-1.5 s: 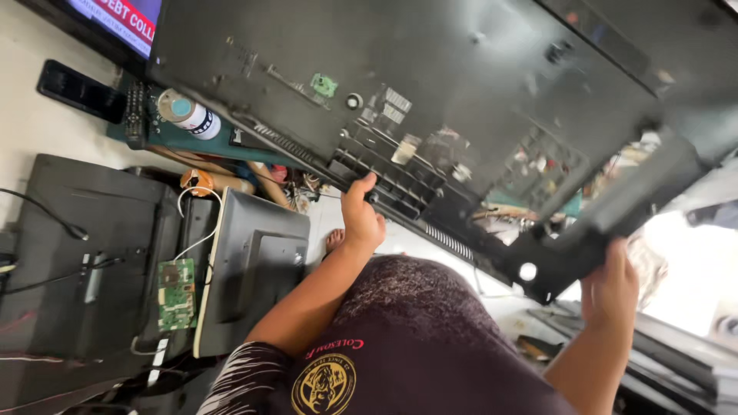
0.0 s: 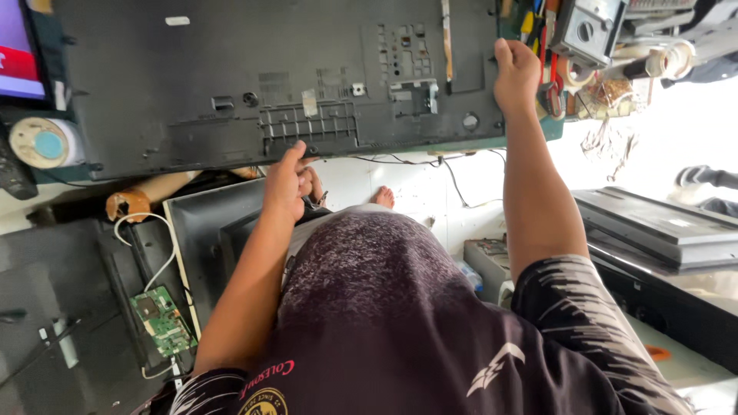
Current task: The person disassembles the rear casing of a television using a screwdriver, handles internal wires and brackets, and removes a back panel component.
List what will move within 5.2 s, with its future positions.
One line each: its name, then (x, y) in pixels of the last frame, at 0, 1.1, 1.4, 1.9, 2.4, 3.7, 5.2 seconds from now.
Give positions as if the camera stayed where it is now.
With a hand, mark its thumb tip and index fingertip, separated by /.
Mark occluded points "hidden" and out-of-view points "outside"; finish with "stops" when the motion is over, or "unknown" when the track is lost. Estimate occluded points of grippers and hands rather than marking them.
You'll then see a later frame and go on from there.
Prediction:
black TV back cover: (283, 52) (301, 67) stops
small white button board with cable: hidden (369, 237) (396, 247) (394, 208) (378, 213) (472, 105) (466, 119)
left hand: (302, 151)/(318, 170) (345, 225)/(350, 222) (323, 222)/(316, 210) (371, 247)/(372, 226) (382, 234)/(370, 215) (470, 101)/(475, 93) (467, 106)/(468, 108)
right hand: (502, 41)/(497, 60) (392, 266)/(378, 222) (404, 252)/(399, 247) (406, 225)/(399, 211) (392, 234)/(391, 216) (513, 147)/(511, 145) (494, 136)/(497, 134)

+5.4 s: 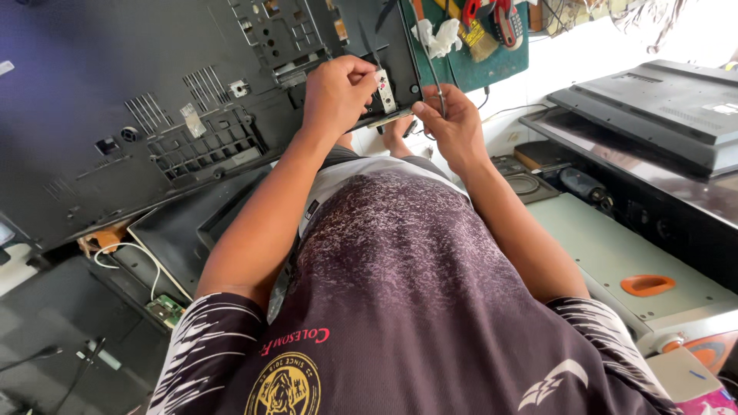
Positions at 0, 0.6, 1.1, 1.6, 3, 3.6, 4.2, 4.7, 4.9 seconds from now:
left hand: (376, 83)/(380, 84) (376, 84)/(379, 92) (371, 83)/(375, 84) (370, 88)/(374, 82) (137, 253)/(125, 252) (7, 235)/outside (25, 265)/outside (5, 234)/outside (5, 236)/outside
right hand: (418, 111)/(425, 102) (417, 112)/(424, 105) (419, 109)/(425, 102) (419, 109)/(427, 106) (439, 84)/(441, 90) (424, 92)/(431, 91) (418, 109)/(419, 105) (418, 111)/(420, 105) (419, 101)/(424, 103)

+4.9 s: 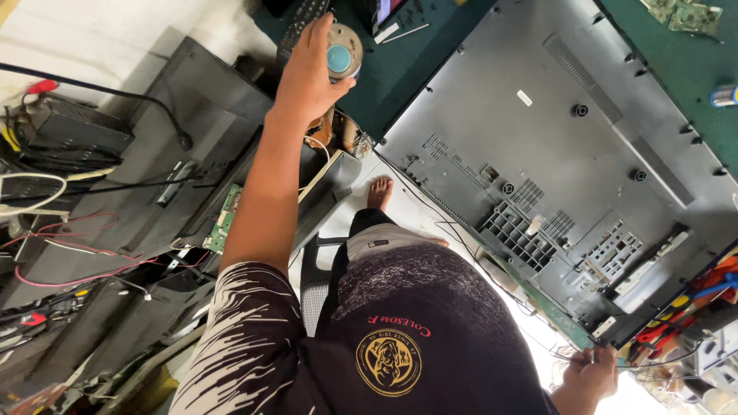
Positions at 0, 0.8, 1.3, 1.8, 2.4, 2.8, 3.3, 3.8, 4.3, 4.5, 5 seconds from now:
white can with blue cap: (340, 55) (326, 43) stops
small dark screws: hidden hidden hidden hidden hidden (565, 245) (597, 278) hidden hidden hidden hidden
left hand: (354, 83)/(333, 24) (385, 44)/(385, 47) (371, 43)/(369, 47) (371, 42)/(372, 22) (464, 144)/(487, 142) (572, 233)/(605, 241) (604, 275)/(628, 273) (535, 270)/(541, 271) (519, 304)/(525, 299) (505, 306)/(511, 302) (471, 297)/(476, 292)
right hand: (611, 351)/(610, 354) (613, 349)/(615, 349) (617, 348)/(614, 353) (597, 348)/(614, 328) (598, 351)/(623, 336) (621, 349)/(616, 349) (616, 353)/(613, 357) (597, 360)/(613, 362) (633, 377)/(624, 371) (670, 346)/(660, 344) (663, 300)/(669, 291)

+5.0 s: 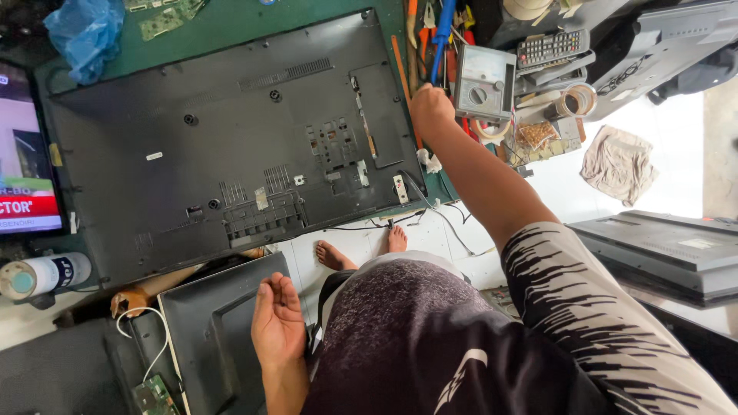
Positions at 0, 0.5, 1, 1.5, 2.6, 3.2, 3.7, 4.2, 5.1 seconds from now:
gray analog multimeter: (484, 83) (484, 83) (484, 83) (491, 88) (526, 239) (527, 220) (520, 213) (510, 135) (490, 97)
long yellow and black screwdriver: hidden hidden hidden hidden (449, 102) (449, 102) (454, 109) (445, 132) (350, 254)
left hand: (264, 296)/(271, 288) (226, 294)/(233, 286) (213, 270)/(212, 259) (267, 276)/(267, 267) (483, 134)/(464, 132) (460, 110)/(446, 114) (468, 108)/(451, 110) (453, 143)/(429, 160) (355, 288)/(354, 295)
right hand: (430, 118)/(430, 106) (427, 122)/(435, 99) (515, 114)/(525, 117) (514, 109)/(510, 126) (552, 273)/(542, 267) (555, 253)/(545, 250) (550, 241)/(538, 245) (541, 162)/(527, 170) (519, 117)/(521, 97)

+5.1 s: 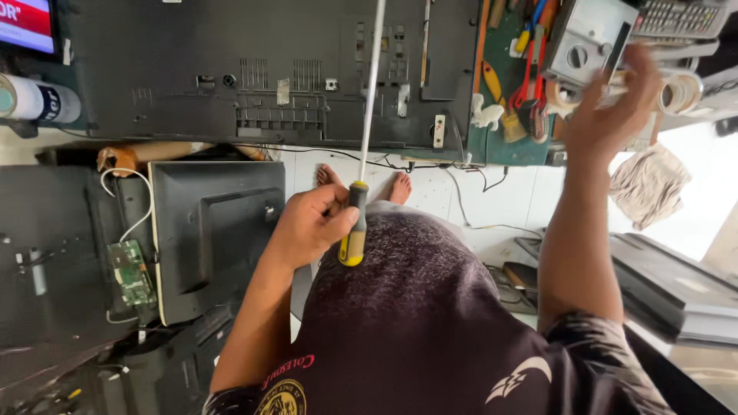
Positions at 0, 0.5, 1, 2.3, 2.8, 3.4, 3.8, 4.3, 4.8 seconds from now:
long yellow and black screwdriver: (361, 179) (446, 102) (522, 134) (550, 155) (637, 160) (636, 142) (550, 116) (528, 104) (510, 89)
left hand: (356, 216)/(352, 223) (328, 152)/(344, 154) (346, 140)/(353, 141) (408, 111)/(416, 115) (399, 84)/(449, 110) (436, 164)/(443, 133) (421, 141)/(447, 124) stops
right hand: (613, 79)/(632, 51) (478, 145)/(480, 138) (579, 148)/(587, 129) (517, 164)/(548, 163) (620, 162)/(632, 158) (575, 134)/(589, 136) (509, 119)/(504, 121) (492, 115)/(487, 115) (477, 102)/(473, 99)

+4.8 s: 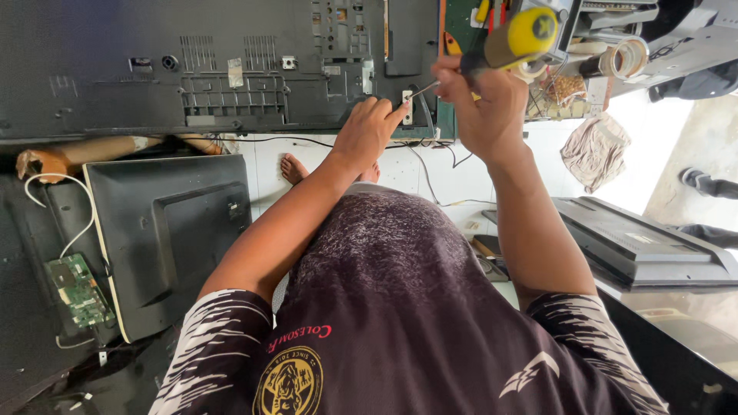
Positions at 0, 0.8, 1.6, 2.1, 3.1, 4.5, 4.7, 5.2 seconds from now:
long yellow and black screwdriver: (479, 60) (468, 51) (470, 25) (540, 97) (566, 136) (544, 123) (517, 113) (481, 100)
left hand: (389, 124)/(413, 105) (385, 124)/(412, 102) (390, 129)/(405, 107) (360, 118)/(366, 92) (377, 117)/(373, 101) (397, 136)/(410, 119) stops
right hand: (447, 74)/(443, 72) (434, 68)/(448, 67) (435, 58)/(447, 44) (600, 105)/(591, 88) (608, 146)/(612, 124) (482, 122)/(481, 121) (467, 120)/(465, 118) (436, 115)/(447, 107)

